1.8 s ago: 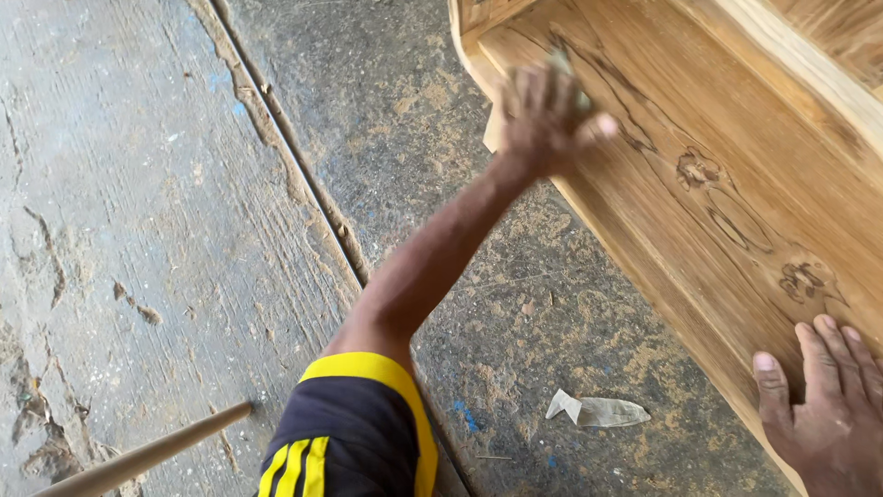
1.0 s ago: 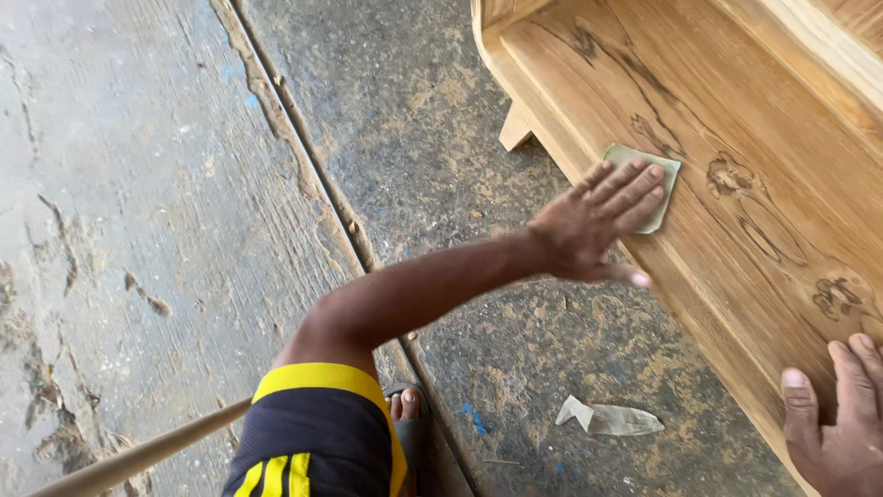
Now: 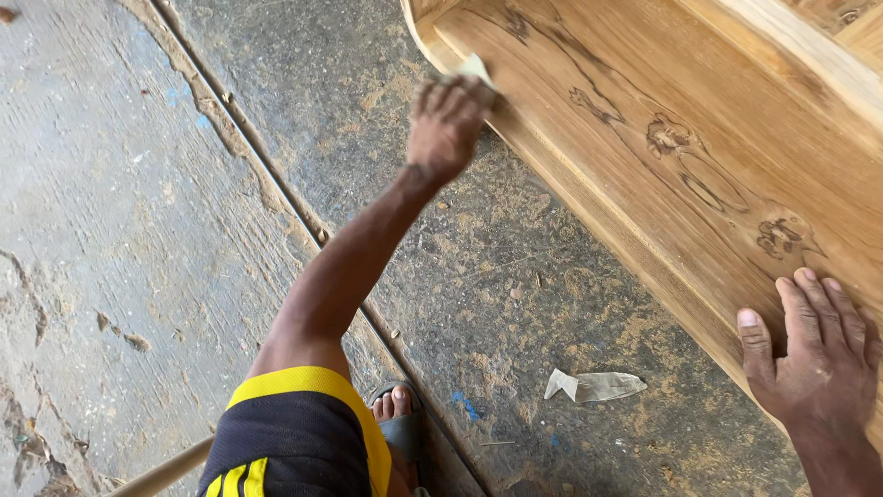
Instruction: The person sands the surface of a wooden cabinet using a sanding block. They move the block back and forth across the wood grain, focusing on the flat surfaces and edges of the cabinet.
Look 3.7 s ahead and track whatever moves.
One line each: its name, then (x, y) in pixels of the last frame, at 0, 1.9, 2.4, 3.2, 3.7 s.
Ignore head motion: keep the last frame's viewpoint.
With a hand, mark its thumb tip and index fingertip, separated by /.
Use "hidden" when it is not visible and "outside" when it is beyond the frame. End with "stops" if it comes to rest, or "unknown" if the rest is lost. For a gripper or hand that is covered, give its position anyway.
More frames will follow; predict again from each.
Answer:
pale green sandpaper pad: (472, 80) (428, 76) (544, 94) (660, 167) (673, 67)
left hand: (481, 121)/(491, 100) (419, 74)/(405, 53) (614, 148)/(629, 98) (654, 149)/(658, 125) (711, 118)/(691, 81)

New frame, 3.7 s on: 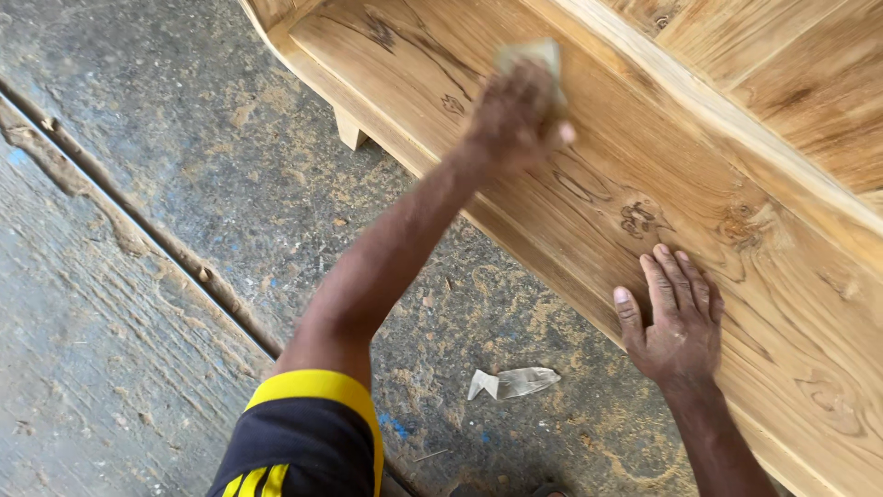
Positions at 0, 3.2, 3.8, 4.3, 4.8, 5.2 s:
pale green sandpaper pad: (531, 72) (479, 33) (692, 262) (820, 248) outside (665, 163)
left hand: (570, 119)/(549, 84) (519, 79)/(518, 52) (611, 232)/(637, 207) (562, 170)/(548, 104) (569, 139)/(550, 82) (561, 135)/(559, 86)
right hand: (624, 298)/(648, 264) (631, 327)/(650, 294) (665, 319)/(687, 275) (737, 259)/(787, 247) (856, 311)/(873, 318) (597, 217)/(639, 179)

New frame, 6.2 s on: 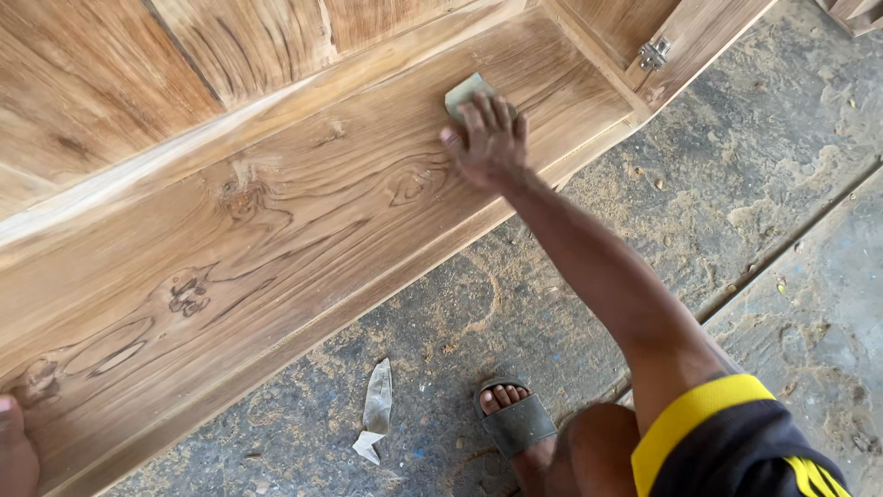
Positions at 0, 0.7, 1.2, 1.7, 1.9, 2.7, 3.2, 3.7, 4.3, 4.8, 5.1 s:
pale green sandpaper pad: (473, 102) (508, 122) (507, 113) (525, 145) (575, 116) (394, 209) (250, 306) (234, 338) (19, 482) outside (117, 432)
left hand: (21, 370)/(65, 359) (51, 365)/outside (78, 354)/(3, 346) (81, 351)/(8, 348) (78, 347)/(3, 347) (86, 337)/(10, 340) (299, 341)/(229, 300) (282, 367)/(217, 338) (115, 447)/(9, 471) outside (198, 451)/(149, 403)
right hand: (429, 152)/(444, 115) (459, 169)/(480, 131) (504, 152)/(513, 140) (532, 160)/(530, 162) (561, 148)/(564, 125) (410, 258)/(393, 229) (332, 330)/(295, 279) unknown

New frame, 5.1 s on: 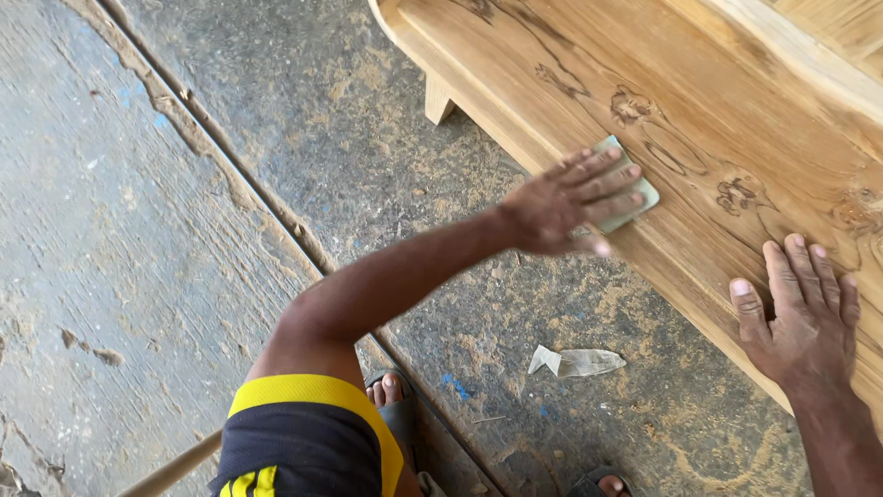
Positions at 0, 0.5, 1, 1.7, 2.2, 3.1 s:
pale green sandpaper pad: (620, 184) (605, 130) (580, 101) (622, 120) (623, 149) (619, 205)
left hand: (610, 249)/(643, 198) (613, 220)/(632, 163) (603, 185)/(607, 119) (626, 201)/(620, 132) (595, 206)/(611, 188) (586, 260)/(641, 243)
right hand: (742, 297)/(773, 254) (737, 292)/(771, 252) (843, 323)/(875, 300) (822, 342)/(873, 312) (781, 333)/(846, 302) (796, 332)/(849, 305)

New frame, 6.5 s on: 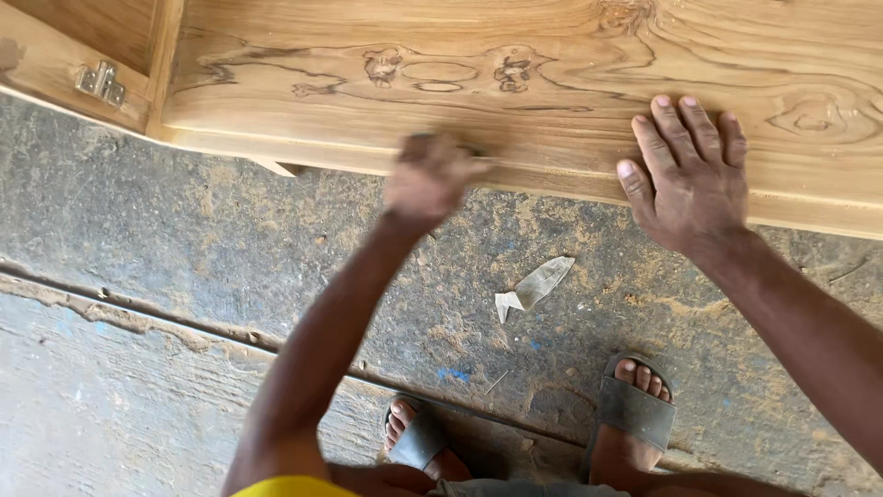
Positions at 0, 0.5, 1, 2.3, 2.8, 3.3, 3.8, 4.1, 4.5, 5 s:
pale green sandpaper pad: (453, 150) (317, 129) (658, 188) outside (716, 71) outside (734, 29) outside outside outside
left hand: (465, 160)/(456, 163) (334, 145)/(340, 141) (634, 201)/(659, 188) (428, 88)/(405, 41) (406, 61)/(355, 30) (381, 62)/(322, 36) (390, 54)/(344, 24) (403, 44)/(345, 18) (396, 50)/(349, 21) (428, 41)/(377, 10)
right hand: (628, 176)/(646, 129) (694, 203)/(688, 154) (666, 219)/(680, 188) (868, 197)/outside (632, 144)/(683, 66) (848, 126)/outside (682, 67)/(668, 53) (701, 36)/(750, 10) (658, 38)/(678, 34) (555, 69)/(587, 23)

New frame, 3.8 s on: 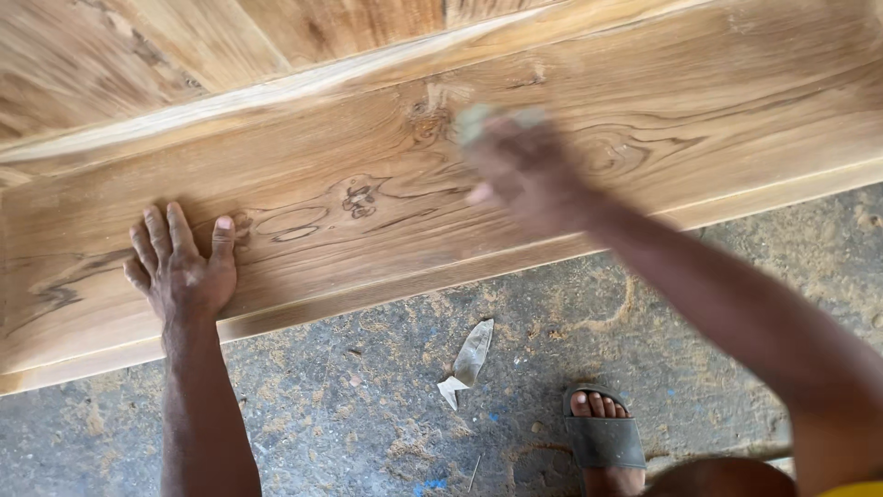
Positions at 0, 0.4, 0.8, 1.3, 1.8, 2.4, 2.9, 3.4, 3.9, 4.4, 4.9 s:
pale green sandpaper pad: (497, 130) (548, 76) (478, 108) (413, 119) (700, 71) (788, 48) (495, 110) (425, 109) (662, 57) (513, 91) (430, 153)
left hand: (226, 229)/(171, 214) (236, 217)/(171, 208) (231, 225)/(176, 210) (260, 206)/(201, 191) (257, 206)/(198, 189) (250, 226)/(195, 212) (225, 248)/(166, 232) (230, 229)/(158, 226) (199, 246)/(126, 247) (203, 254)/(140, 243) (197, 254)/(131, 244)
right hand: (477, 164)/(459, 162) (485, 127)/(510, 99) (450, 145)/(463, 138) (385, 187)/(396, 141) (642, 71)/(667, 64) (732, 70)/(764, 41) (485, 168)/(484, 156) (388, 182)/(401, 126) (597, 84)/(641, 39) (483, 135)/(501, 83) (400, 228)/(404, 152)

